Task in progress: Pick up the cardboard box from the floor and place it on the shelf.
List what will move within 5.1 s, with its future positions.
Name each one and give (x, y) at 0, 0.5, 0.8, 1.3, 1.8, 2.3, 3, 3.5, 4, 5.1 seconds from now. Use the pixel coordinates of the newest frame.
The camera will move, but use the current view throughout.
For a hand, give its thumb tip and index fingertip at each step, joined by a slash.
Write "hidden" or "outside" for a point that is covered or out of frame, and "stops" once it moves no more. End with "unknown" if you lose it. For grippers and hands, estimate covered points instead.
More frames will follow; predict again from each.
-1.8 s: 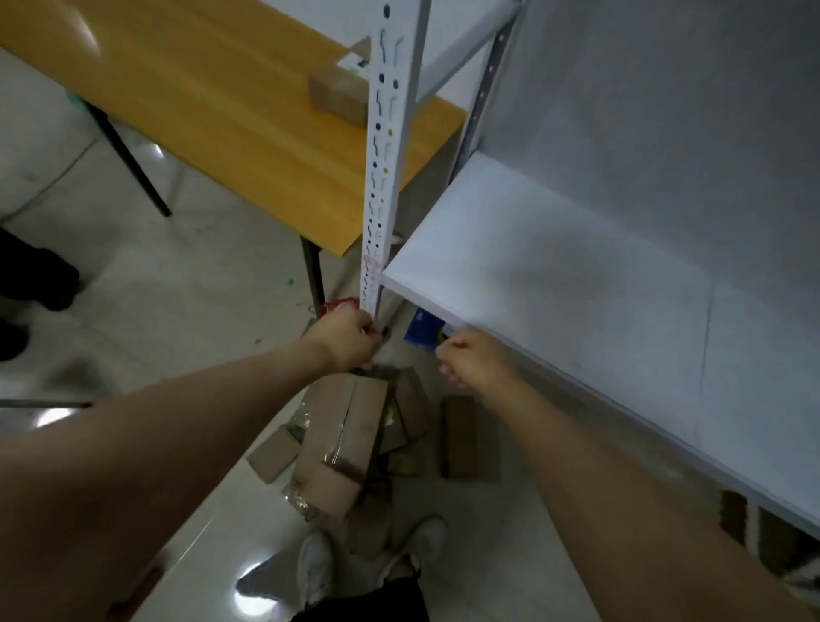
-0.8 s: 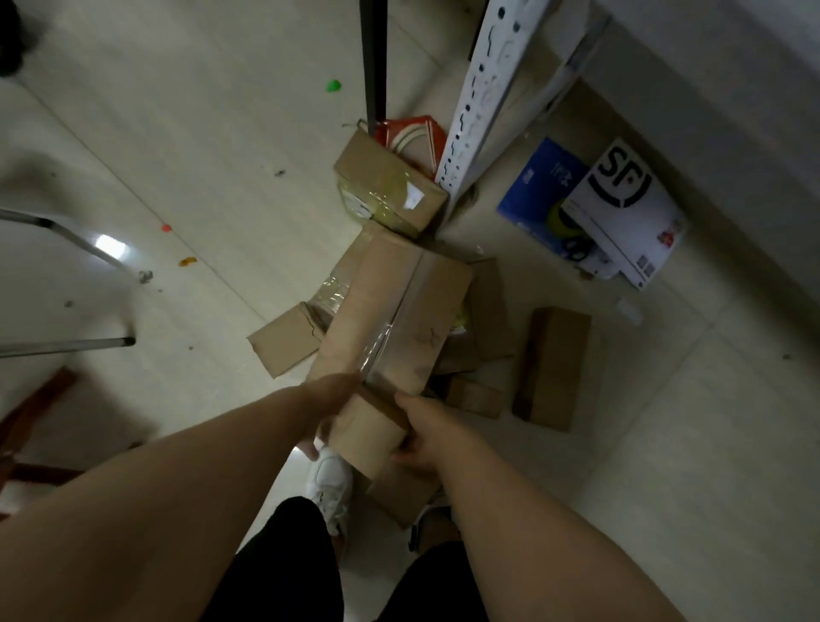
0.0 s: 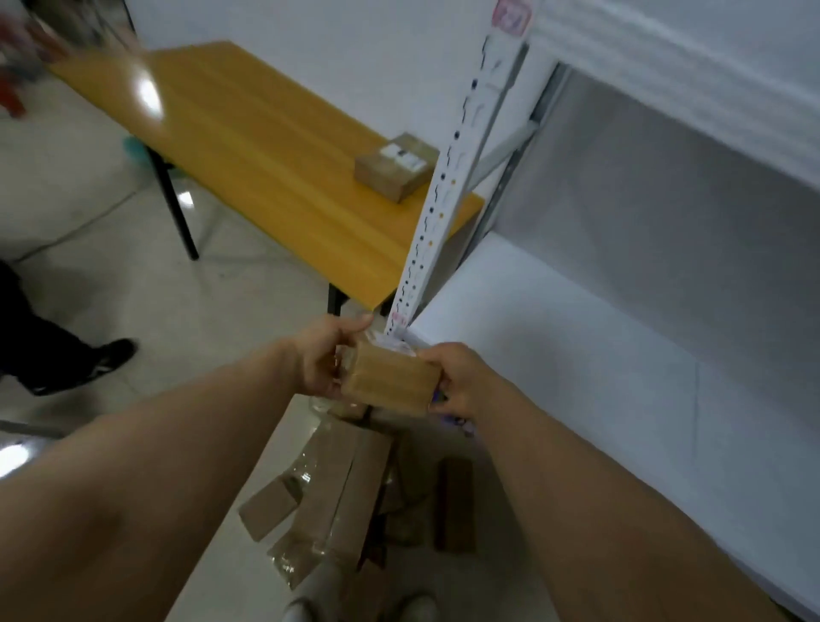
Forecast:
small cardboard box marked 2-3-6: (391, 376) (392, 223) (434, 200) (543, 66) outside outside (757, 392) outside outside outside
left hand: (378, 324)/(377, 346) (365, 215)/(393, 186) (420, 177)/(456, 141) (533, 40)/outside (636, 9)/outside outside (766, 405)/(757, 381) outside outside (819, 538)/(815, 542)
right hand: (411, 363)/(414, 359) (448, 192)/(454, 191) (469, 115)/(455, 137) (555, 25)/(595, 25) outside outside outside/(817, 408) outside outside outside

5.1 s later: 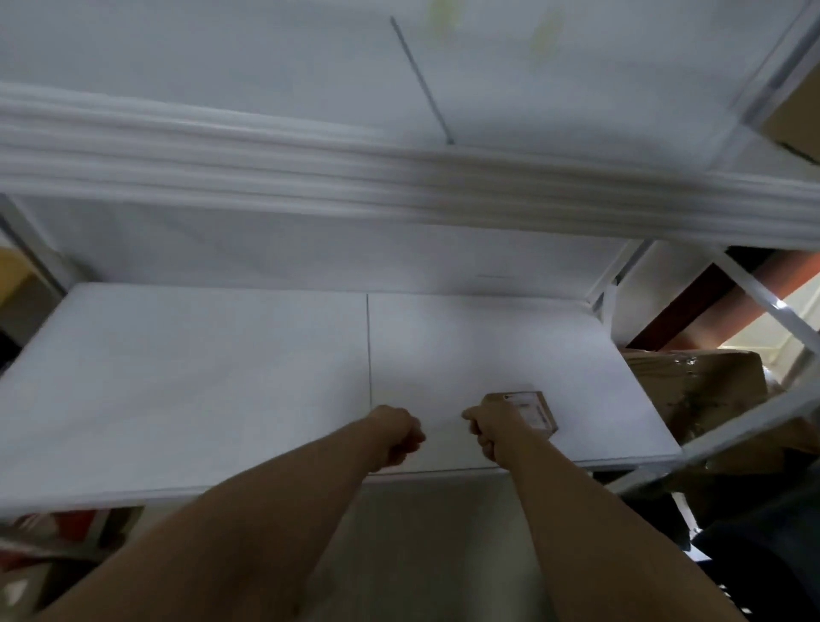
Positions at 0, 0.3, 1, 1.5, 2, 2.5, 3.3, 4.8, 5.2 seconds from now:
left hand: (418, 437)/(420, 441) (163, 530)/(143, 538) outside outside outside outside unknown
right hand: (470, 422)/(474, 425) (259, 500)/(253, 509) outside outside outside outside unknown

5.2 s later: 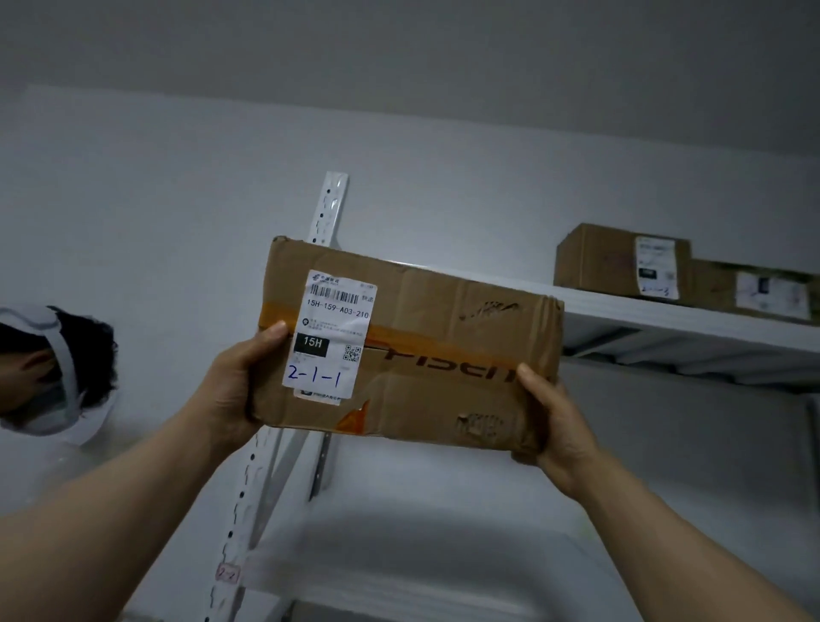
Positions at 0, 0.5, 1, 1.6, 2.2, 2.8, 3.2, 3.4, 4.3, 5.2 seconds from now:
large Pisen cardboard box marked 2-1-1: (407, 350) (473, 203) (464, 217) (435, 231) (422, 231) (421, 234) (429, 234) (429, 234) hidden hidden
left hand: (289, 327)/(309, 331) (368, 239)/(337, 211) (377, 251)/(378, 208) (372, 255)/(358, 245) (380, 264)/(374, 259) (479, 280)/(469, 252) (560, 285)/(551, 257) (587, 279)/(577, 266) (377, 575)/(379, 584) outside
right hand: (514, 366)/(507, 357) (556, 240)/(582, 226) (520, 256)/(540, 235) (496, 262)/(506, 241) (496, 262)/(492, 250) (505, 283)/(510, 266) (577, 289)/(571, 273) (611, 292)/(609, 275) (401, 599)/(394, 596) outside

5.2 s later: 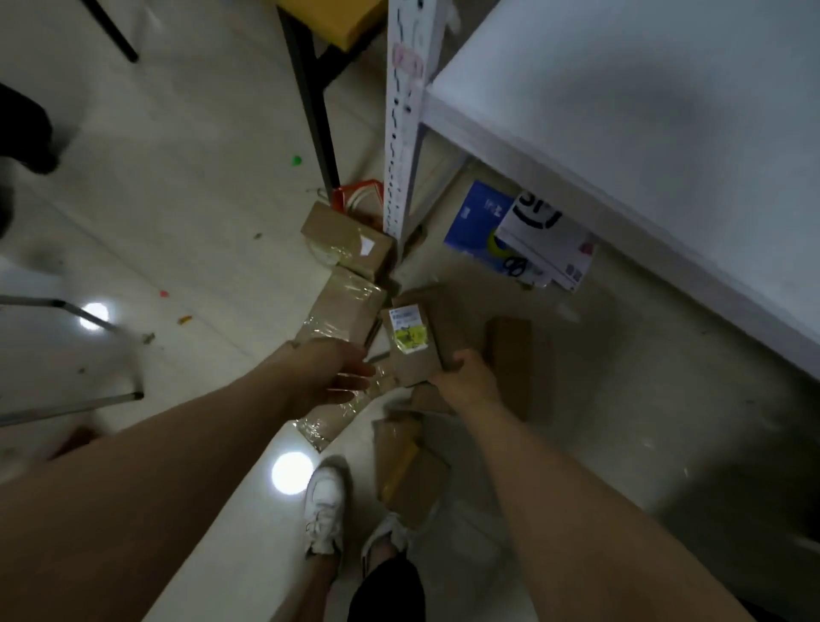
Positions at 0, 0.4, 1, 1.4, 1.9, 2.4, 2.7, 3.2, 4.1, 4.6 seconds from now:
flat cardboard box with yellow-white label marked 2-2-4: (411, 344) (405, 339) (410, 323) (333, 235) hidden hidden hidden hidden hidden hidden
left hand: (362, 351)/(368, 359) (352, 357)/(358, 362) (360, 340)/(367, 347) (367, 272)/(367, 263) unknown
right hand: (426, 369)/(447, 361) (386, 357)/(423, 328) (399, 349)/(420, 319) (305, 334)/(375, 224) unknown

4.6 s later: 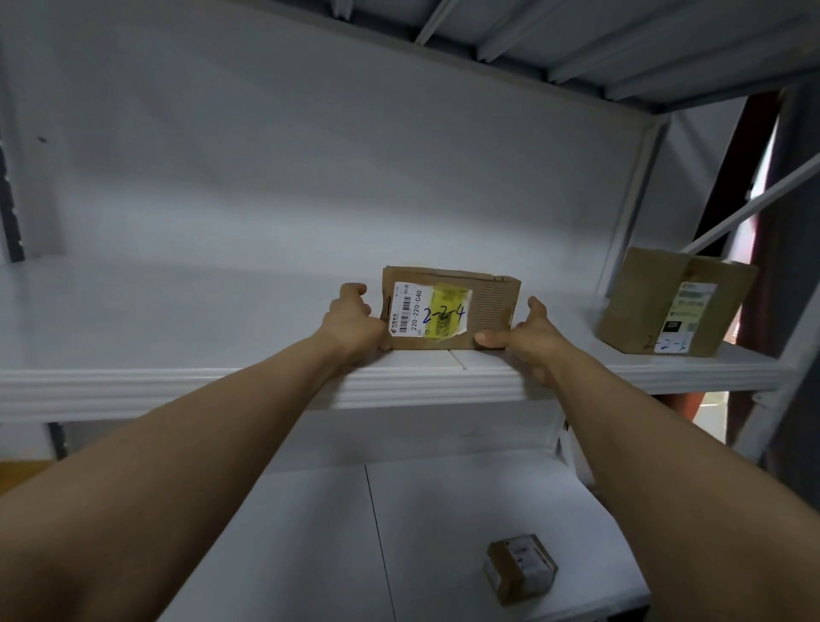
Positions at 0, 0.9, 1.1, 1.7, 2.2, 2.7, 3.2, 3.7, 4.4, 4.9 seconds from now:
left hand: (389, 342)/(360, 292) outside outside outside outside outside outside outside outside outside
right hand: (474, 343)/(530, 303) outside outside unknown

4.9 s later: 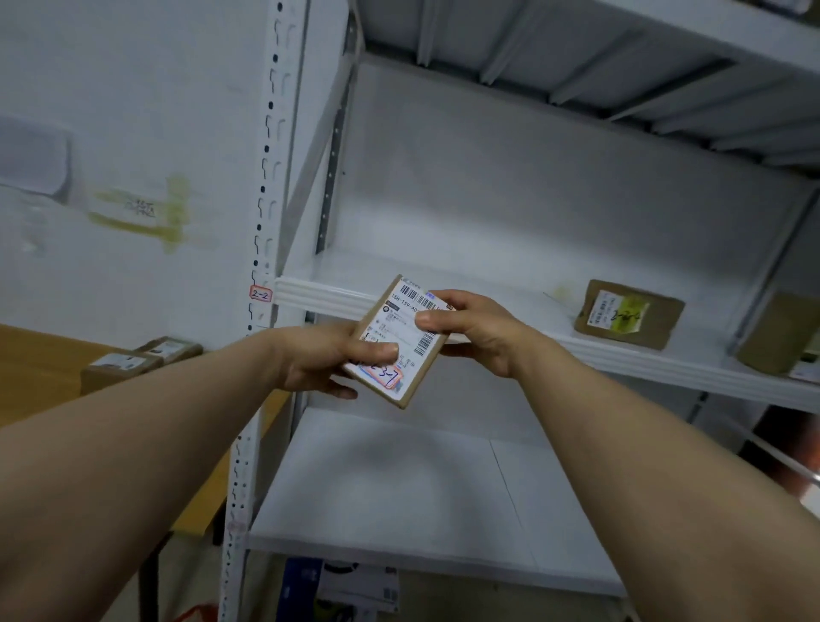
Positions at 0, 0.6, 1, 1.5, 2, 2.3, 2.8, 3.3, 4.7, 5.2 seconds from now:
small cardboard box with orange tape marked 2-3-7: (398, 340) (458, 372) (546, 443) (684, 454) (727, 487) (718, 495) (699, 499) (693, 499) hidden hidden
left hand: (398, 355)/(396, 357) (458, 383)/(453, 381) (530, 466)/(510, 434) (651, 490)/(626, 456) (658, 508)/(653, 493) (642, 514)/(642, 503) (654, 525)/(653, 507) (642, 514)/(638, 501) outside outside
right hand: (416, 323)/(415, 301) (464, 373)/(467, 340) (535, 461)/(529, 424) (676, 496)/(662, 460) (719, 519)/(719, 490) (694, 532)/(696, 500) (684, 545)/(680, 510) (669, 533)/(673, 512) outside outside

